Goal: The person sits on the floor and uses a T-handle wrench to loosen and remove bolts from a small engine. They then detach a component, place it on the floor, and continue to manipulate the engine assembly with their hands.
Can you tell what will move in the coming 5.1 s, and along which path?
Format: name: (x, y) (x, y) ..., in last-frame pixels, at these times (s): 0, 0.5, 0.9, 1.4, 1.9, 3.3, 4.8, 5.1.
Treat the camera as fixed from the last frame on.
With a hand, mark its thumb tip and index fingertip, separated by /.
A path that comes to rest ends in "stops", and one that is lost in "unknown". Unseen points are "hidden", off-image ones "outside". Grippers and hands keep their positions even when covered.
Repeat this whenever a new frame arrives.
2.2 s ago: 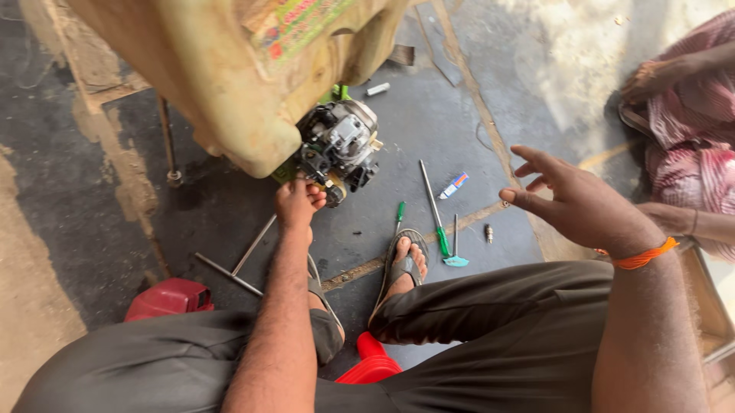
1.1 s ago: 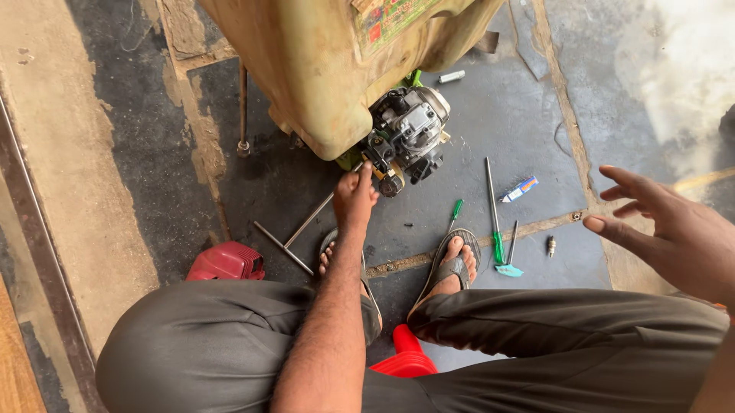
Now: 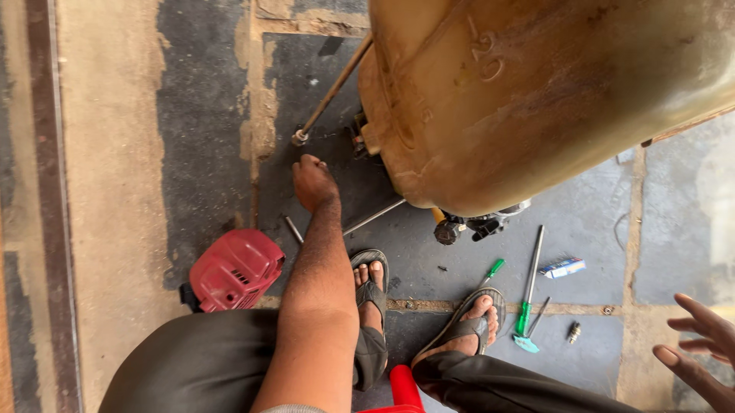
steel T-handle wrench: (357, 224) (357, 224) (357, 224) (356, 242) (369, 269) (347, 249) (376, 271) (365, 239)
left hand: (323, 163)/(315, 161) (412, 234)/(412, 232) (390, 215)/(379, 206) (353, 206)/(355, 203) (357, 227)/(354, 214) (267, 218)/(270, 203) (375, 220)/(367, 196) (350, 206)/(343, 204)
right hand: (648, 351)/(684, 298) (632, 350)/(668, 291) (637, 346)/(671, 293) (526, 274)/(541, 236) (386, 184)/(373, 190) (386, 167)/(365, 170) (379, 173)/(377, 185) (379, 175)/(380, 182)

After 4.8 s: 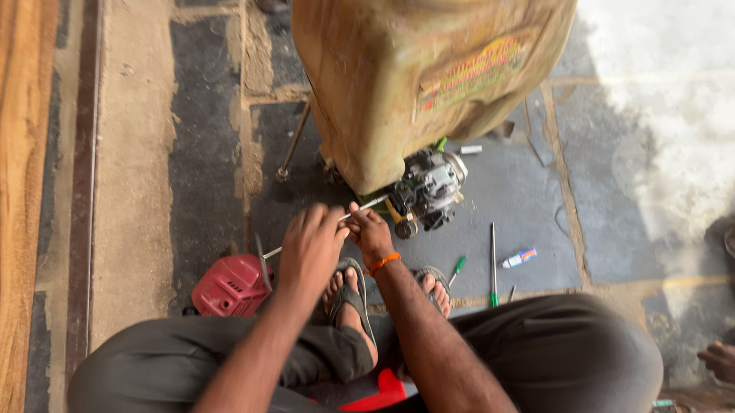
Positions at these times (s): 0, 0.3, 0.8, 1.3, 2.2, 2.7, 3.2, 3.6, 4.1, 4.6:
left hand: (348, 234)/(338, 213) (331, 233)/(325, 233) (337, 234)/(327, 221) (341, 228)/(333, 230) (348, 237)/(338, 226) (344, 224)/(339, 225) (344, 228)/(335, 219) (347, 235)/(338, 224) stops
right hand: (353, 203)/(353, 214) (353, 204)/(355, 211) (358, 210)/(355, 213) (367, 211)/(360, 207) (356, 209)/(360, 218) (363, 219)/(356, 213) (361, 208)/(358, 207) stops

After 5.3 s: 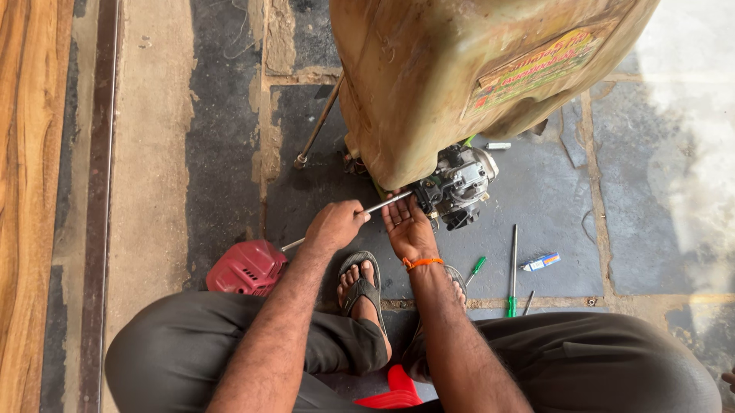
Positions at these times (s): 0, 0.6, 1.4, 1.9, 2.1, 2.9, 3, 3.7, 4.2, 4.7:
steel T-handle wrench: (342, 221) (314, 227) (320, 226) (315, 221) stops
black plastic air filter housing: (427, 193) (427, 193) (427, 193) (427, 193) (428, 196) (432, 196) (431, 196) (433, 194) (422, 201) (355, 221)
left hand: (366, 213)/(360, 217) (339, 233)/(335, 232) (332, 246)/(330, 237) (412, 197)/(412, 200) (420, 181)/(424, 192) (423, 172)/(427, 187) (421, 171)/(425, 189) (422, 171)/(424, 178) (407, 176)/(427, 193) (366, 209)/(346, 222)
right hand: (414, 193)/(404, 190) (386, 228)/(378, 226) (424, 257)/(428, 256) (431, 250)/(438, 246) (467, 225)/(477, 225) (579, 270)/(593, 241) (572, 273)/(590, 243) (445, 203)/(448, 203) (444, 200)/(448, 206) (463, 204)/(466, 209)

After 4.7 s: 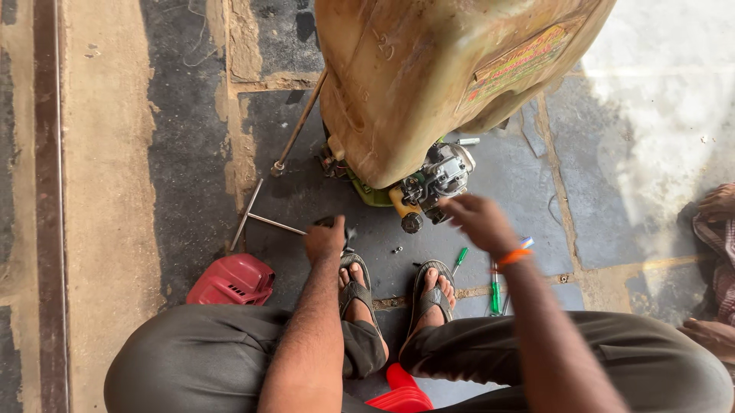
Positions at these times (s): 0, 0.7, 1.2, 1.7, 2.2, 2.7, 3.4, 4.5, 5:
black plastic air filter housing: (334, 228) (320, 253) stops
small metal carburetor: (413, 188) (413, 188) (413, 188) (413, 188) (413, 188) (413, 188) (404, 193) (410, 202) (409, 202)
left hand: (342, 215)/(322, 230) (396, 183)/(391, 185) (402, 180)/(398, 182) (397, 189)/(398, 190) (300, 247)/(302, 247) (394, 186)/(392, 187) (405, 184)/(404, 188) (408, 189)/(401, 182) (403, 186)/(403, 187)
right hand: (439, 201)/(442, 207) (518, 262)/(523, 222) (536, 270)/(546, 234) (533, 269)/(548, 233) (531, 277)/(538, 238) (530, 276)/(538, 238) (526, 268)/(535, 237) (414, 218)/(412, 217) (409, 215)/(411, 217)

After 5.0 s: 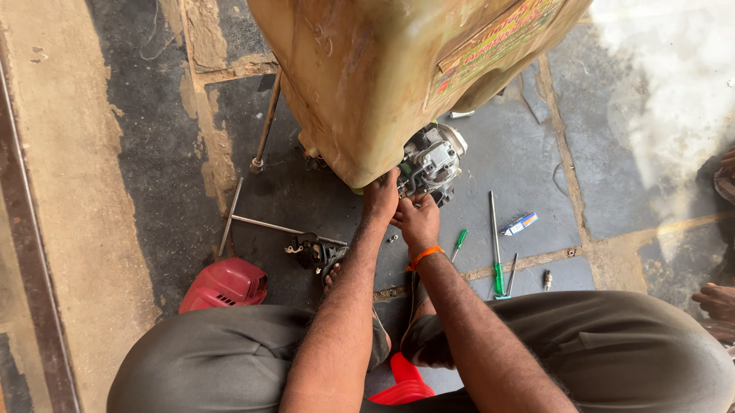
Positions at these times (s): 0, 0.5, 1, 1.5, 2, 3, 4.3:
small metal carburetor: (402, 182) (402, 183) (401, 187) (401, 186) (401, 186) (394, 171) (384, 165)
left hand: (394, 165)/(396, 165) (396, 164)/(397, 163) (401, 164)/(399, 160) (392, 167)/(399, 165) (391, 167)/(394, 166) (272, 250)/(292, 247) (379, 146)/(376, 158)
right hand: (404, 196)/(406, 197) (396, 206)/(406, 201) (398, 207)/(406, 203) (402, 204)/(407, 203) (398, 206)/(405, 209) (695, 241)/(642, 200) (605, 185)/(554, 178)

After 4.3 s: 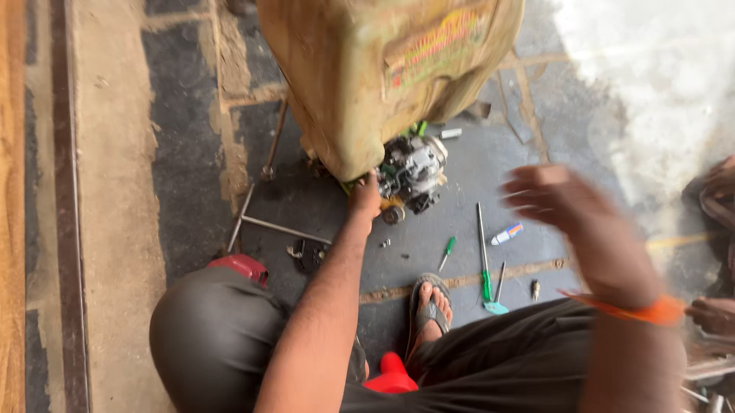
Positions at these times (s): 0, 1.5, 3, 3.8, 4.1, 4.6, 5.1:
small metal carburetor: (382, 182) (384, 194) (375, 204) stops
left hand: (380, 168)/(378, 180) (379, 181)/(380, 190) (374, 189)/(382, 196) (358, 194)/(374, 200) (360, 184)/(370, 191) (370, 182)/(372, 187) (374, 187)/(370, 188)
right hand: (551, 179)/(518, 181) (469, 220)/(483, 202) (428, 227)/(430, 215) (393, 214)/(396, 215) stops

